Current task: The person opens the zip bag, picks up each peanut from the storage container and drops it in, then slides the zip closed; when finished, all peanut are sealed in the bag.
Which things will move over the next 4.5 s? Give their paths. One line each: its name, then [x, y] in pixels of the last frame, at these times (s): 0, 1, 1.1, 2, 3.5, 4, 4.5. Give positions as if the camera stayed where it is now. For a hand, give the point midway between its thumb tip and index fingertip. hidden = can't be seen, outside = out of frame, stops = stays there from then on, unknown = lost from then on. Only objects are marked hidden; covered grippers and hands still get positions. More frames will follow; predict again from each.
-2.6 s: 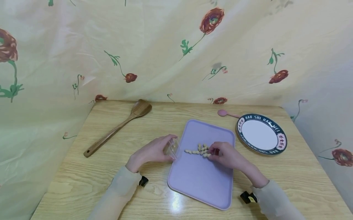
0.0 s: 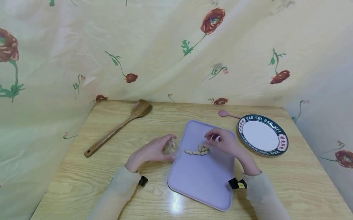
peanut in shell: [205, 149] [205, 149] [205, 149] [205, 148] [176, 152] hidden hidden
right hand: [211, 140] [213, 149] [212, 149] [212, 147] [186, 151] [185, 151] [191, 147]

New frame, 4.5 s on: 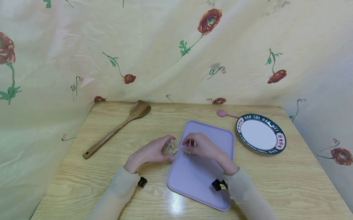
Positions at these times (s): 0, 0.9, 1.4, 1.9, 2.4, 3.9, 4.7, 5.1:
peanut in shell: hidden [205, 146] [205, 146] [204, 146] [205, 145] [174, 146] hidden hidden
right hand: [190, 147] [213, 145] [210, 146] [210, 147] [211, 146] [182, 147] [185, 145] [194, 142]

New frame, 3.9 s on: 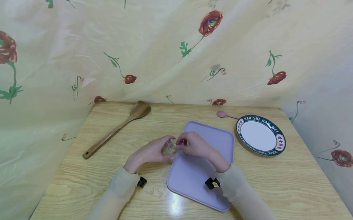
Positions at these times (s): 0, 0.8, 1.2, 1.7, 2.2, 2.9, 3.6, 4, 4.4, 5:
peanut in shell: [202, 153] [202, 153] [202, 153] [202, 153] [202, 153] [203, 154] [197, 148] [184, 147] [177, 150] [176, 151]
right hand: [182, 147] [185, 145] [194, 142] [205, 146] [208, 153] [208, 155] [203, 149] [190, 148] [183, 151] [183, 152]

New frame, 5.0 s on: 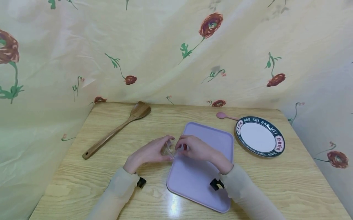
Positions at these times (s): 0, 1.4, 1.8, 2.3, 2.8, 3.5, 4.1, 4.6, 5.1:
peanut in shell: [199, 150] [199, 150] [198, 150] [199, 150] [199, 149] [185, 146] [176, 150] hidden hidden
right hand: [183, 152] [204, 148] [203, 152] [203, 153] [204, 151] [190, 147] [182, 153] [182, 153] [184, 151]

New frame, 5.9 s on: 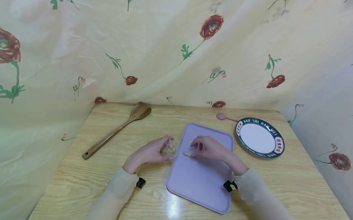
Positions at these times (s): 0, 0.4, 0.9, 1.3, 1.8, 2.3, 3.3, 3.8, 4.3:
peanut in shell: [195, 155] [195, 155] [195, 155] [195, 155] [193, 151] [183, 149] hidden hidden hidden
right hand: [197, 152] [198, 155] [199, 157] [199, 157] [198, 153] [189, 151] [181, 155] [186, 150] [192, 151]

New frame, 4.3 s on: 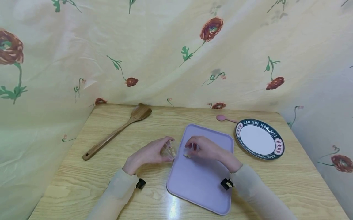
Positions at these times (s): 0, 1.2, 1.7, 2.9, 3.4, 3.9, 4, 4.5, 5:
peanut in shell: [188, 156] [188, 155] [186, 149] hidden hidden hidden hidden hidden hidden
right hand: [192, 152] [193, 157] [192, 150] [179, 154] [181, 153] [185, 153] [185, 153] [180, 157] [178, 158]

